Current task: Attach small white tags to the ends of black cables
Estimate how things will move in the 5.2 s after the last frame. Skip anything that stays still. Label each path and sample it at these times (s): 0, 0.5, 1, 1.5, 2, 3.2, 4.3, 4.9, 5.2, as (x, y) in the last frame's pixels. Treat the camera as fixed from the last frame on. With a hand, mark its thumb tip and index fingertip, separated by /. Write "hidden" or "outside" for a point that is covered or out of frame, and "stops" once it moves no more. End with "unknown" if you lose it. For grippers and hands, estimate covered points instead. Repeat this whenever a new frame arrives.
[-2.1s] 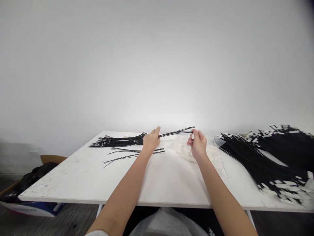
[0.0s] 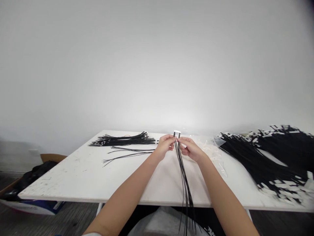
black cable bundle with white connector: (185, 178) (178, 171) (174, 167) (171, 154) (170, 155) (185, 151) (171, 178) (170, 181) (171, 181)
small white connector tag: hidden hidden hidden hidden hidden hidden (182, 144) (178, 138) (177, 139)
left hand: (177, 137)/(175, 140) (168, 131)/(165, 134) (162, 129)/(162, 131) (172, 135)/(172, 136) (169, 135)/(168, 136) (165, 132)/(166, 134) (171, 140)/(173, 142) (176, 138)/(176, 144) (178, 138)/(176, 143)
right hand: (178, 139)/(179, 144) (173, 154)/(174, 157) (171, 158)/(173, 163) (173, 143)/(173, 148) (178, 140)/(178, 145) (182, 147)/(185, 153) (181, 137)/(180, 142) (180, 137)/(179, 137) (179, 139)/(179, 137)

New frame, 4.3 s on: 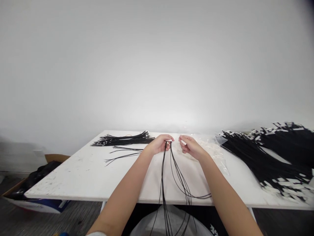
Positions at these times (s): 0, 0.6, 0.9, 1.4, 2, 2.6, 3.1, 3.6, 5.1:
small white connector tag: (183, 142) (178, 137) (177, 137) (175, 133) (176, 131) (173, 131) (173, 134) (176, 137) (173, 132)
left hand: (172, 139)/(174, 141) (177, 136)/(177, 143) (178, 137)/(177, 142) (175, 134)/(176, 137) (174, 132)/(177, 134) (172, 132)/(173, 135) (173, 133)/(175, 137) (176, 137)/(177, 141) (173, 131)/(174, 132)
right hand: (181, 136)/(180, 141) (181, 136)/(180, 136) (180, 138)/(179, 136) (172, 147)/(172, 149) (175, 144)/(176, 148) (204, 127)/(198, 127) (198, 128)/(196, 125) (180, 136)/(177, 136) (186, 135)/(185, 138)

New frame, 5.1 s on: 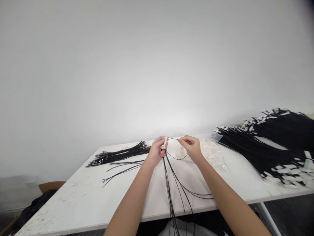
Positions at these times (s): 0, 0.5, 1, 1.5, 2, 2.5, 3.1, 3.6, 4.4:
small white connector tag: (166, 140) (166, 141) (168, 145) (168, 145) (169, 144) (169, 144) stops
left hand: (166, 138)/(168, 140) (166, 139)/(168, 141) (170, 142)/(170, 144) (170, 143)/(170, 145) (170, 142)/(169, 145) (171, 143)/(170, 146) stops

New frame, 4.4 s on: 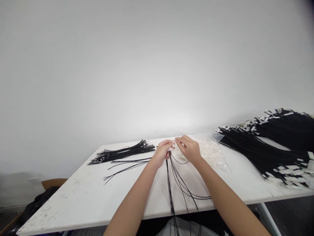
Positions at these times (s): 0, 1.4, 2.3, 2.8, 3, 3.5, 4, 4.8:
small white connector tag: (173, 144) (167, 141) (168, 141) (168, 141) (167, 141) (167, 141) (166, 140) (166, 138)
left hand: (174, 142)/(173, 146) (169, 139)/(168, 143) (170, 141)/(169, 144) (169, 140)/(168, 143) (168, 140)/(168, 143) (168, 140)/(167, 144) (168, 139)/(168, 141) (168, 137)/(169, 138)
right hand: (178, 141)/(175, 140) (171, 155)/(173, 157) (172, 155)/(175, 157) (175, 146)/(173, 146) (188, 135)/(184, 136) (213, 126)/(208, 125) (189, 133)/(188, 134) (181, 141)/(183, 143)

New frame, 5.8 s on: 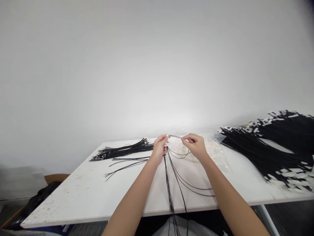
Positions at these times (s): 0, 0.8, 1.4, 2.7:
small white connector tag: (167, 138) (168, 138) (171, 139) (173, 141)
left hand: (169, 136)/(170, 137) (169, 136)/(169, 137) (172, 138)/(172, 140) (174, 140)/(174, 143)
right hand: (184, 140)/(183, 141) (184, 141)/(182, 142) (182, 141)/(179, 139) (179, 141)/(176, 141)

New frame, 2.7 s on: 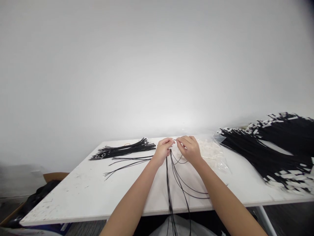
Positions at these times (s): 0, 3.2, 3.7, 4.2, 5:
black cable bundle with white connector: (174, 180) (172, 174) (172, 173) (170, 173) (167, 175)
small white connector tag: (174, 142) (165, 138) (162, 136) (160, 136) (161, 138)
left hand: (174, 140)/(175, 143) (166, 136)/(167, 138) (162, 133)/(164, 135) (160, 133)/(162, 135) (161, 135)/(163, 137)

